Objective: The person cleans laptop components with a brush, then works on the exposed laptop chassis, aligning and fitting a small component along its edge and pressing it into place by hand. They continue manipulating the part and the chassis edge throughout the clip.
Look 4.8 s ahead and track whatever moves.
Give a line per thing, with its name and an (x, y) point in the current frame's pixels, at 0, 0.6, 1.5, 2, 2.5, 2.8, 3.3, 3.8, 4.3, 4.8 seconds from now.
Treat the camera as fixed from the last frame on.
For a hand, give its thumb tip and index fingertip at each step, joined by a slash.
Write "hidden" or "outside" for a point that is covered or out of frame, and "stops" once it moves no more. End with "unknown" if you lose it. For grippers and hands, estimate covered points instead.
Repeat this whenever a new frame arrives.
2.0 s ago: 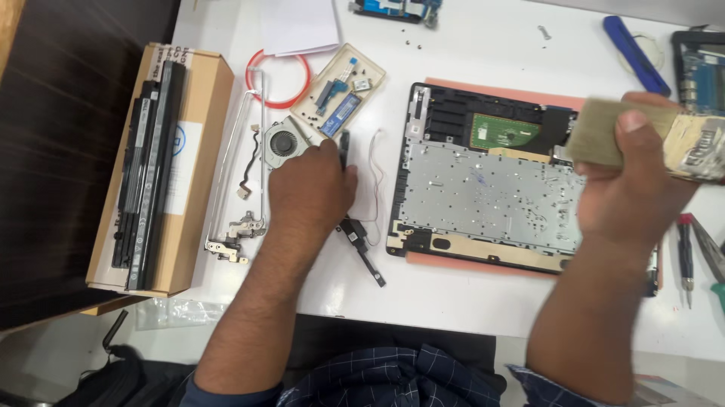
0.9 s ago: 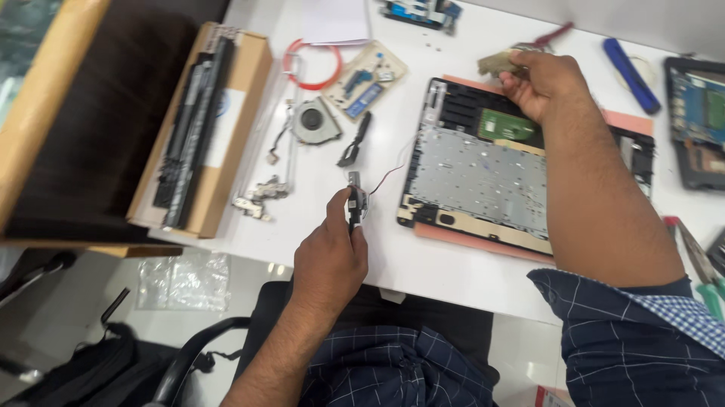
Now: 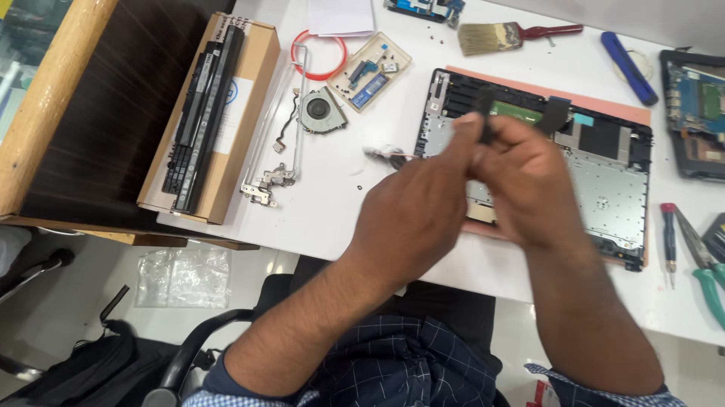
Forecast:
black laptop speaker with wedge-shaped head: (391, 158) (523, 180) (521, 189) (462, 210) (461, 211) (466, 207) (437, 181) (439, 177) (501, 209) (482, 229)
black laptop speaker with thin mounting arm: (485, 119) (633, 179) (631, 245) (610, 219) (585, 226) (584, 227) (577, 217) (578, 196) (563, 202) (541, 198)
left hand: (466, 184)/(467, 123) (455, 206)/(446, 132) (480, 200)/(480, 190) (437, 190)/(441, 199) (434, 205)/(432, 200) (441, 205)/(439, 196) (396, 194)/(395, 180) (403, 196)/(400, 184) (479, 245)/(466, 235) (492, 245)/(493, 230)
right hand: (480, 146)/(462, 121) (653, 182)/(693, 155) (636, 253)/(652, 243) (621, 226)/(630, 215) (588, 236)/(601, 218) (585, 236)/(597, 220) (589, 233)/(597, 213) (573, 213)/(596, 201) (552, 227)/(575, 226) (536, 225)/(555, 223)

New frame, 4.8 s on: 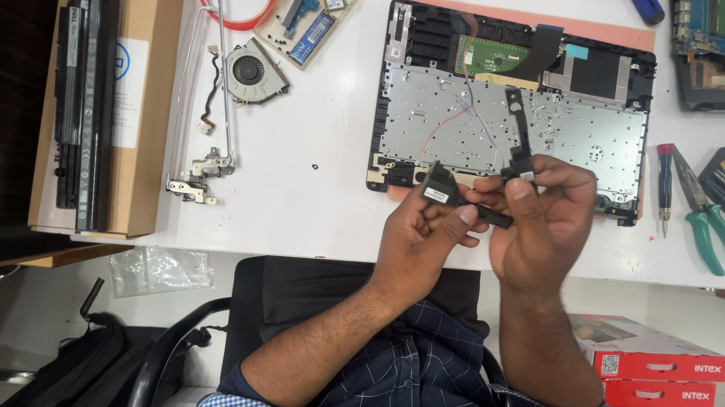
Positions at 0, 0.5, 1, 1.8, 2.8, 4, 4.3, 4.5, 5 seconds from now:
black laptop speaker with wedge-shaped head: (455, 196) (461, 201) (453, 196) (434, 170) (440, 178) (455, 173) (553, 197) (664, 189) (691, 180)
black laptop speaker with thin mounting arm: (521, 153) (569, 160) (540, 168) (591, 186) (586, 192) (379, 126) (470, 166) (531, 192) (523, 182)
left hand: (468, 213)/(469, 194) (460, 211)/(472, 203) (455, 208)/(464, 199) (410, 167)/(422, 159) (396, 178)/(412, 171) (412, 128)/(417, 113) (411, 133)/(417, 113) (423, 139)/(434, 109) (463, 191)/(496, 169)
right hand: (516, 186)/(538, 181) (571, 181)/(584, 177) (537, 205)/(536, 182) (586, 207)/(615, 185) (586, 211)/(604, 193) (471, 181)/(469, 158) (553, 197)/(563, 168) (651, 205)/(671, 169) (677, 190)/(685, 173)

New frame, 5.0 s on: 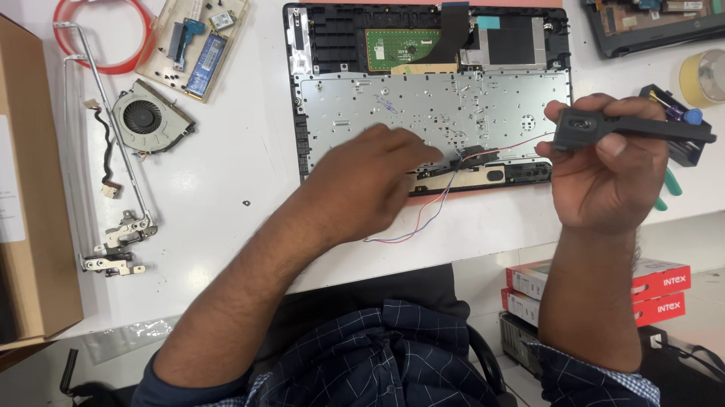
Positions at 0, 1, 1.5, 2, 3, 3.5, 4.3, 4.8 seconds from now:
black laptop speaker with wedge-shaped head: (617, 128) (517, 161) (523, 167) (527, 163) (514, 158) stops
black laptop speaker with thin mounting arm: (467, 159) (424, 143) (419, 179) (380, 176) (381, 187) (385, 193) (375, 199) (385, 200)
left hand: (408, 185)/(434, 156) (407, 161)/(420, 136) (407, 196)/(419, 164) (343, 191)/(350, 167) (315, 160)/(317, 144) (332, 171)/(329, 154) (349, 198)/(346, 177) (373, 217)/(376, 202)
right hand: (608, 139)/(612, 121) (538, 166)/(543, 153) (542, 168)/(546, 158) (555, 162)/(564, 152) (418, 195)/(412, 184) (435, 206)/(413, 197) (441, 220)/(412, 209) (478, 205)/(478, 203)

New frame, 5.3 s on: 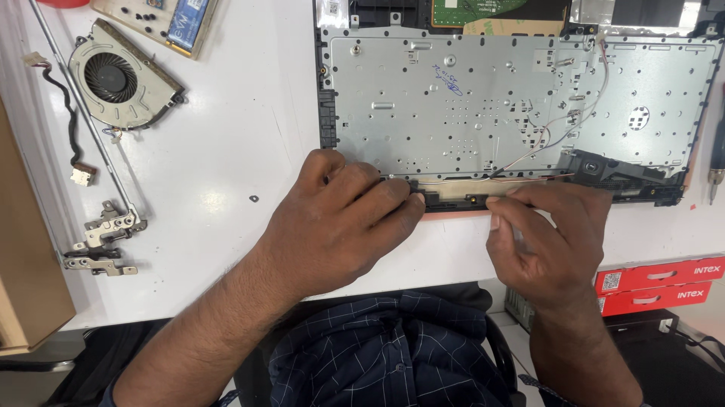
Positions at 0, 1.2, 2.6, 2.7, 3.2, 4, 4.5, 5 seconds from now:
black laptop speaker with wedge-shaped head: (612, 173) (603, 171) (596, 170) (607, 168) (596, 170) (614, 177) (603, 180) (598, 181)
black laptop speaker with thin mounting arm: (431, 201) (412, 200) (417, 189) (418, 191) (440, 196) (369, 192) stops
left hand: (406, 221)/(412, 205) (394, 222)/(385, 219) (400, 211)/(408, 196) (399, 217)/(403, 197) (440, 219)/(424, 200) (504, 187)/(547, 148) (507, 200)/(548, 177) (510, 204)/(542, 179)
right hand: (499, 211)/(493, 203) (585, 200)/(596, 190) (612, 159)/(611, 144) (657, 161)/(664, 145) (620, 186)/(621, 155) (651, 195)/(627, 174) (635, 183)/(611, 163) (612, 203)/(603, 181)

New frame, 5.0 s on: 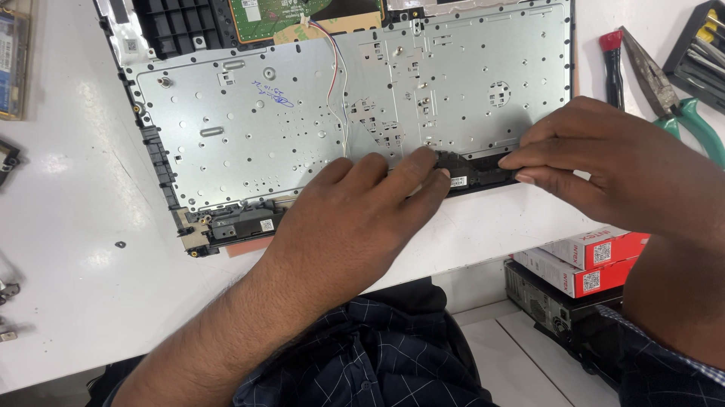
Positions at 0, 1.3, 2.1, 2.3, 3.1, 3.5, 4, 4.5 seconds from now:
black laptop speaker with wedge-shaped head: (476, 172) (502, 169) (475, 154) (474, 156) (487, 150) stops
black laptop speaker with thin mounting arm: (247, 224) (247, 224) (279, 199) (281, 200) (277, 201) (289, 197) (313, 193) (318, 188)
left hand: (406, 208)/(430, 177) (437, 201)/(447, 179) (281, 221)/(276, 207) (289, 216)/(284, 209) (270, 233)/(205, 198) (267, 241)/(212, 201) (275, 246)/(235, 202) (273, 248)/(227, 203)
right hand: (523, 186)/(511, 164) (496, 188)/(508, 170) (440, 184)/(446, 164) (444, 179)/(448, 161) (306, 221)/(288, 189) (325, 208)/(309, 194) (348, 199)/(332, 199) (356, 197)/(351, 193)

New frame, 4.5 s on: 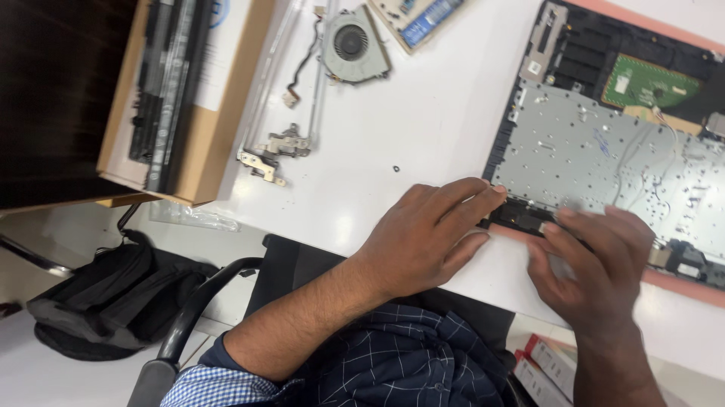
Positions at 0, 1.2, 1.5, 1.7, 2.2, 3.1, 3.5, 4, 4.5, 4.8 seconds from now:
black DC power jack cable: (306, 59) (463, 109) (522, 186) (532, 206) (525, 209) (525, 206) (525, 206) (526, 208) (498, 212) (482, 217)
left hand: (480, 242)/(494, 192) (424, 185)/(445, 169) (463, 212)/(471, 193) (472, 225)/(476, 206) (468, 232)/(477, 206) (466, 232)/(472, 204) (471, 222)/(474, 200) (472, 225)/(480, 207) stops
right hand: (541, 242)/(552, 237) (575, 244)/(584, 239) (576, 246)/(582, 242) (576, 245)/(580, 242) (511, 254)/(508, 245) (486, 235)/(485, 228) (485, 233)/(486, 227) (484, 236)/(483, 227) (515, 228)/(515, 208) (490, 231)/(494, 212)

